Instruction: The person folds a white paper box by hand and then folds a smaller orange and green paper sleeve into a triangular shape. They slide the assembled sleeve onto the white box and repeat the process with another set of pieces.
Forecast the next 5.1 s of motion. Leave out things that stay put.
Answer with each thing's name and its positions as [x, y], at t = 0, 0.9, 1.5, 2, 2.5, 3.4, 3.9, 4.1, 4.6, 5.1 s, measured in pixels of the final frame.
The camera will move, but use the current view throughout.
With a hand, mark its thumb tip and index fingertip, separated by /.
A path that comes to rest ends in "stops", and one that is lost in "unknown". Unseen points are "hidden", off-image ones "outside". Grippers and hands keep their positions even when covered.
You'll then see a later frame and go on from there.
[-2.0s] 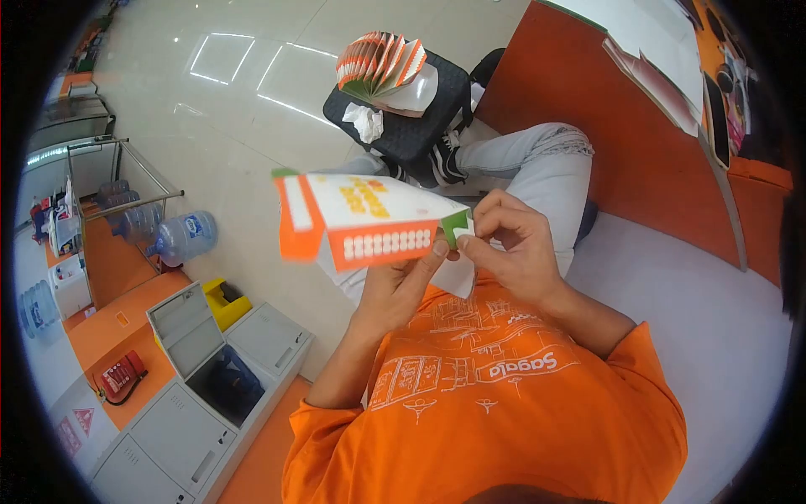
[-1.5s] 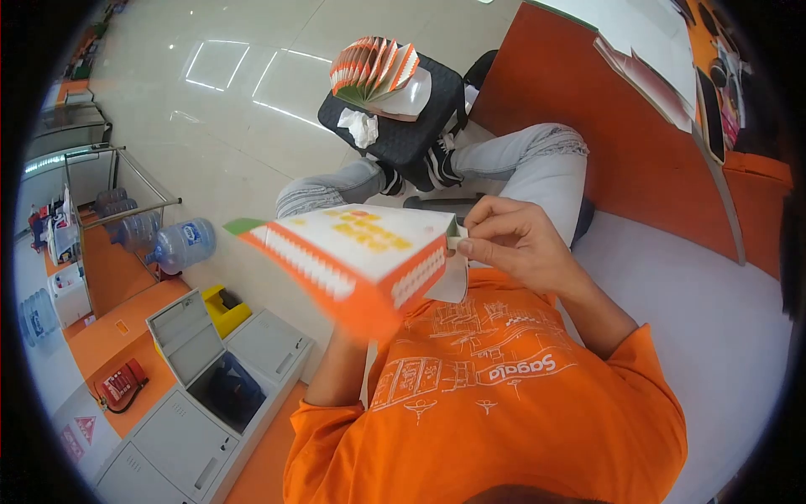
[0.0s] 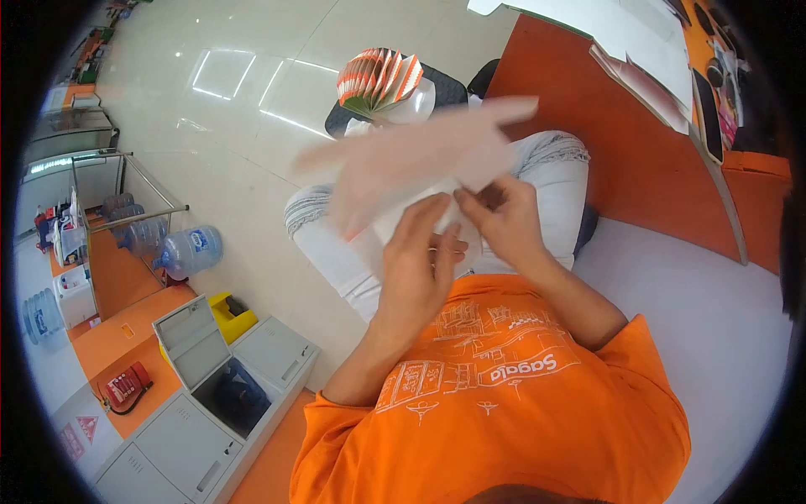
white, orange and green paper box: [409, 176] [414, 278] [433, 294] [420, 331] [426, 330] [419, 356] [420, 329] [428, 303] [476, 276] [426, 222]
left hand: [453, 230]/[451, 208] [440, 273]/[438, 264] [419, 290]/[410, 285] [451, 323]/[437, 329] [463, 318]/[450, 325] [456, 343]/[462, 341] [453, 301]/[456, 296] [446, 279]/[452, 278] [386, 255]/[373, 197] [354, 232]/[342, 203]
right hand: [460, 198]/[460, 181] [484, 259]/[467, 246] [470, 305]/[465, 294] [483, 340]/[471, 334] [486, 339]/[481, 338] [481, 346]/[469, 337] [461, 302]/[469, 283] [453, 290]/[461, 267] [476, 224]/[474, 218] [522, 171]/[491, 166]

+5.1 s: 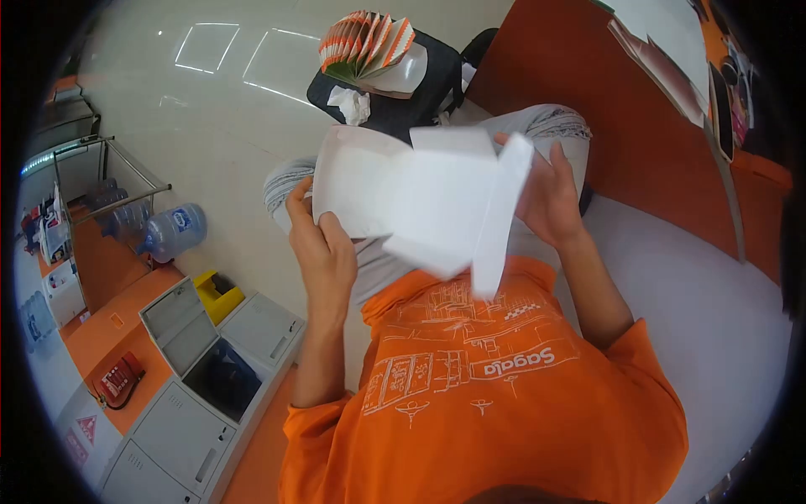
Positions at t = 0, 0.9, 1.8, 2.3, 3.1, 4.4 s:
white, orange and green paper box: [416, 202] [431, 253] [484, 235] [513, 211] [547, 187] [520, 213]
left hand: [336, 214]/[321, 180] [416, 192]/[412, 183] [466, 206]/[461, 180] [488, 232]/[486, 203] [494, 218]/[493, 204] [491, 239]/[492, 212]
right hand: [527, 149]/[490, 140] [493, 192]/[478, 178] [495, 188]/[500, 167] [519, 210]/[566, 180] [523, 228]/[550, 158] [519, 214]/[516, 189]

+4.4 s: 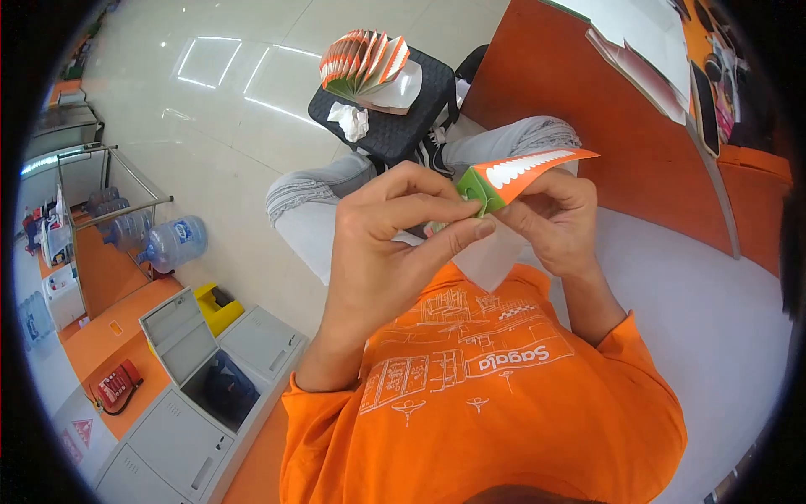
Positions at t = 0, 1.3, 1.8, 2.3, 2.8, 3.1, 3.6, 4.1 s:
white, orange and green paper box: [501, 208] [504, 180] [475, 184] [492, 172] [477, 161] [483, 148] [489, 172] [473, 213]
left hand: [476, 232]/[475, 207] [433, 184]/[440, 145] [417, 169]/[415, 145] [422, 175]/[419, 150] [425, 158]/[418, 144] [429, 168]/[422, 151] [459, 221]/[450, 156] [443, 211]/[452, 161]
right hand: [500, 209]/[497, 187] [451, 194]/[452, 167] [438, 193]/[436, 163] [436, 170]/[435, 151] [436, 168]/[435, 149] [445, 156]/[437, 140] [472, 185]/[461, 154] [489, 171]/[476, 156]

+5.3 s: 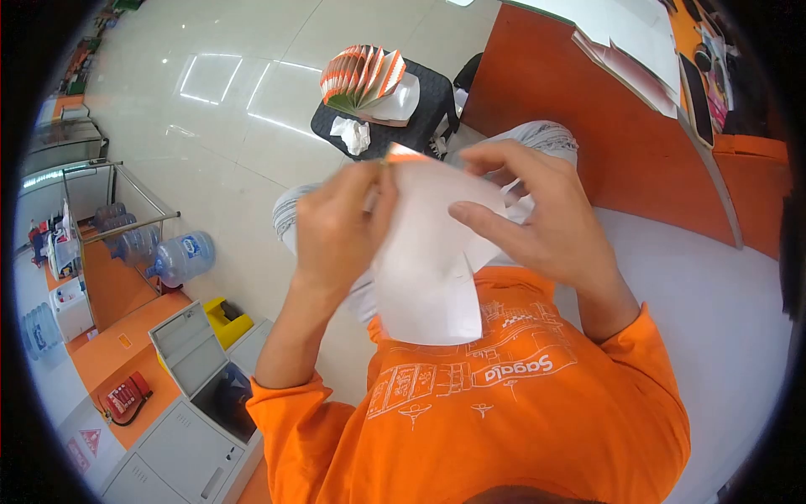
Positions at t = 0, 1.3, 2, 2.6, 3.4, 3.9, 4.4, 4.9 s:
white, orange and green paper box: [426, 239] [418, 200] [388, 189] [402, 184] [415, 211] [435, 217] [510, 140] [492, 149]
left hand: [388, 177]/[386, 169] [425, 195]/[418, 201] [422, 197]/[416, 184] [436, 213]/[436, 191] [444, 224]/[439, 203] [430, 193]/[427, 181] [487, 196]/[487, 180] [481, 189]/[479, 179]
right hand: [472, 189]/[477, 175] [460, 194]/[453, 180] [448, 200]/[447, 191] [450, 196]/[460, 192] [461, 215]/[467, 210] [470, 206]/[487, 207] [521, 215]/[542, 213] [518, 216]/[538, 215]

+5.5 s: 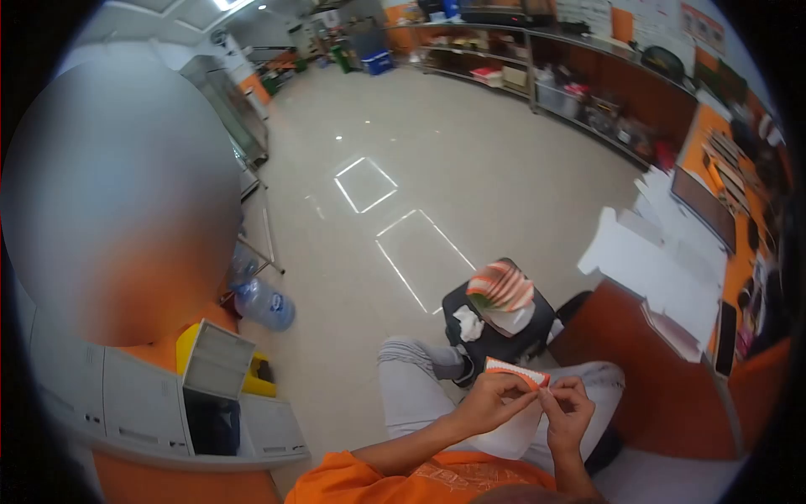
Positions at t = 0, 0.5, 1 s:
white, orange and green paper box: [516, 397] [503, 402] [499, 399]
left hand: [534, 393]/[533, 389] [522, 397]/[527, 390] [517, 396]/[525, 388]

